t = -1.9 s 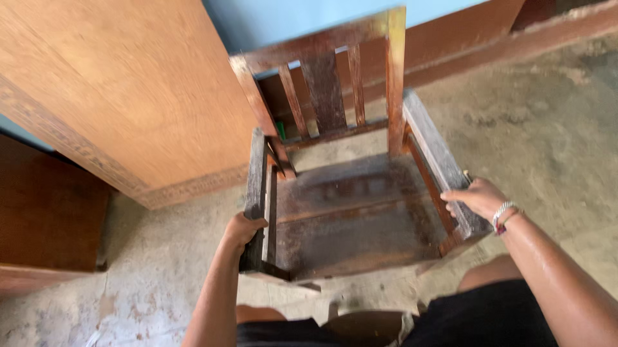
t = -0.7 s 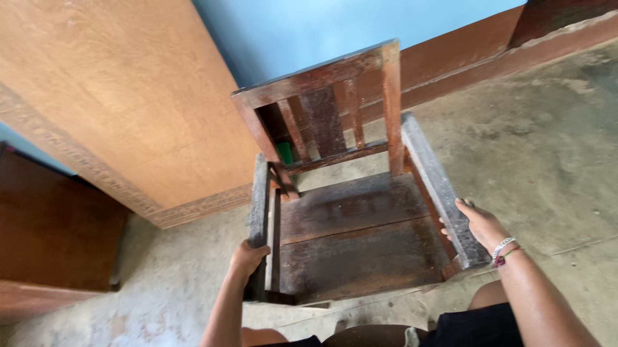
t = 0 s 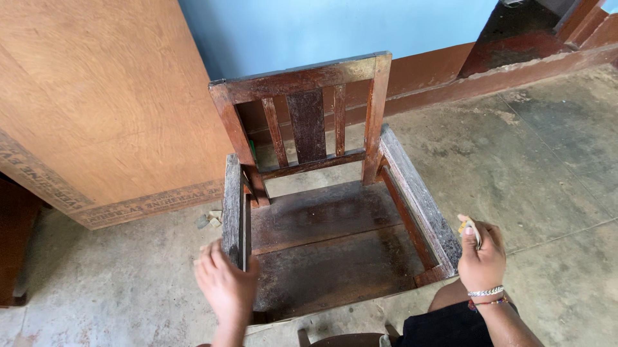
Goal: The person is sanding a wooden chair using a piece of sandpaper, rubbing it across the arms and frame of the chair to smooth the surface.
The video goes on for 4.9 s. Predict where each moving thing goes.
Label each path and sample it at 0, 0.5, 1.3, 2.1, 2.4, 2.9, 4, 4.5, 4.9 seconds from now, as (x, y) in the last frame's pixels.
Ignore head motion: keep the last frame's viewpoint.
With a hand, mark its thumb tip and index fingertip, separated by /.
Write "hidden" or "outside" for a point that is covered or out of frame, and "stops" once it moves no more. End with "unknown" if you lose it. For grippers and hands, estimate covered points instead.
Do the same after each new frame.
wooden armchair: (319, 200) (319, 200) (307, 198) stops
folded piece of sandpaper: (471, 229) (385, 252) (410, 248) (377, 185) (375, 175) (395, 213) (395, 206) (378, 173) (394, 200)
left hand: (246, 253)/(214, 244) (376, 247)/(385, 245) (421, 256)/(408, 249) (383, 185)/(380, 190) (377, 176)/(372, 182) (396, 225)/(391, 228) (400, 215)/(396, 212) (378, 179)/(376, 186) (394, 210)/(390, 210)
right hand: (465, 227)/(461, 218) (397, 241)/(399, 232) (409, 198)/(418, 205) stops

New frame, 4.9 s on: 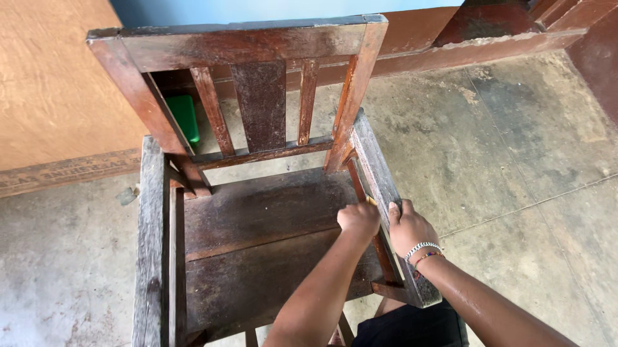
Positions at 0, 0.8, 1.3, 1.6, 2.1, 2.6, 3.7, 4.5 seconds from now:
folded piece of sandpaper: (372, 201) (390, 252) (362, 177) (355, 160) (371, 193) (394, 252) (382, 265) (384, 266)
left hand: (371, 214)/(365, 211) (390, 277)/(388, 271) (365, 194)/(358, 193) (353, 167)/(350, 169) (372, 203)/(368, 206) (389, 276)/(386, 270) (390, 270)/(376, 258) (388, 272)/(380, 256)

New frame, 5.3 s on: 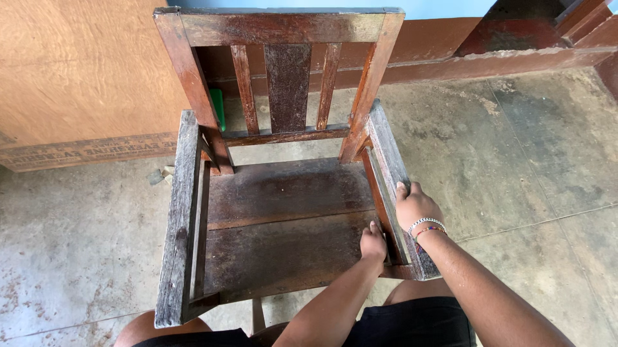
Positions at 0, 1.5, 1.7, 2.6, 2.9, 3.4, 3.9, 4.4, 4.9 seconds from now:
folded piece of sandpaper: hidden hidden hidden hidden hidden (361, 243) (342, 252) (351, 234) hidden
left hand: (371, 224)/(374, 229) (365, 217)/(376, 230) (369, 212)/(377, 224) (367, 215)/(371, 229) (363, 209)/(373, 219) (359, 207)/(368, 218) (341, 209)/(346, 215) (325, 236)/(307, 228) (314, 258)/(301, 230)
right hand: (402, 186)/(410, 192) (397, 188)/(407, 194) (396, 189)/(407, 194) (399, 187)/(410, 191) (401, 187)/(412, 191) (407, 185)/(417, 191) (346, 256)/(361, 239) (364, 234)/(365, 229) (390, 240)/(394, 244)

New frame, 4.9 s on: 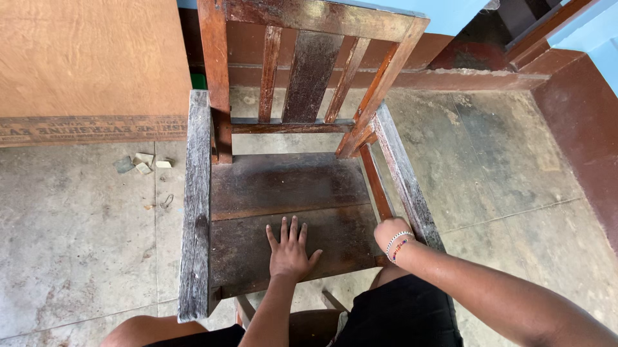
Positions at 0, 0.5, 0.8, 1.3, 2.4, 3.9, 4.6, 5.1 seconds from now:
wooden armchair: (288, 166) (286, 164) (286, 164) (284, 164) (288, 163) (294, 163) (298, 164) (301, 164)
folded piece of sandpaper: hidden hidden hidden hidden hidden (381, 225) (391, 233) (381, 203)
left hand: (320, 251)/(304, 224) (320, 251)/(303, 223) (320, 250)/(304, 223) (322, 250)/(303, 222) (322, 251)/(304, 223) (380, 228)/(373, 225) (397, 242)/(393, 235) (381, 208)/(381, 203)
right hand: (384, 235)/(386, 239) (386, 242)/(387, 245) (384, 243)/(385, 243) (378, 231)/(380, 231) (372, 208)/(373, 208) (385, 170)/(402, 175) stops

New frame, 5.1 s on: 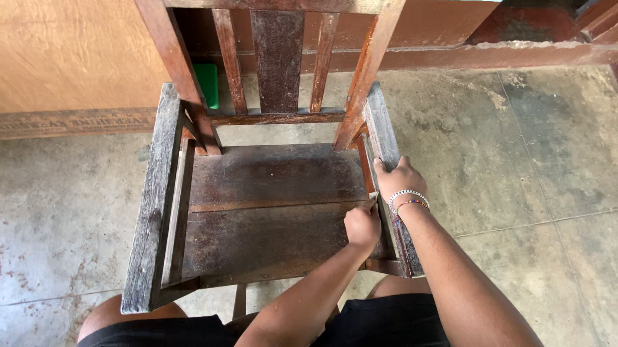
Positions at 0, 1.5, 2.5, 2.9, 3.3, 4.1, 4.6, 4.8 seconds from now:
folded piece of sandpaper: (374, 200) (371, 217) (373, 241) (375, 213) (371, 201) (374, 197) stops
left hand: (372, 207)/(375, 200) (360, 229)/(370, 227) (361, 248)/(374, 232) (366, 224)/(370, 217) (368, 214)/(370, 193) (388, 207)/(370, 188) (378, 182)/(363, 164) (387, 206)/(369, 182)

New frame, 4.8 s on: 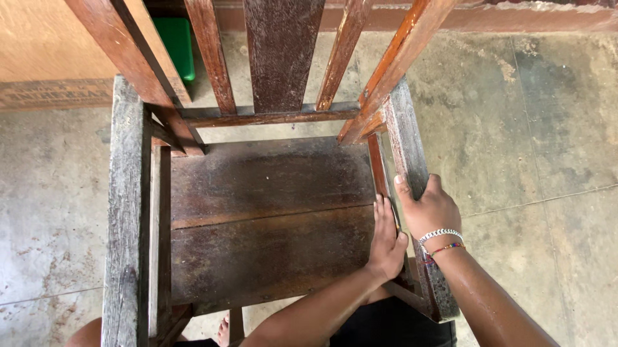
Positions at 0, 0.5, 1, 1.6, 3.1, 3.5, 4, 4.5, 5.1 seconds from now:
folded piece of sandpaper: (394, 212) (386, 190) (378, 171) (389, 212) (378, 152) (375, 145) (370, 149) (371, 139) (368, 142)
left hand: (406, 230)/(384, 196) (398, 211)/(374, 182) (389, 185)/(367, 160) (395, 234)/(376, 197) (395, 165)/(379, 144) (388, 153)/(371, 140) (379, 150)/(369, 155) (379, 156)/(366, 138) (372, 145)/(371, 152)

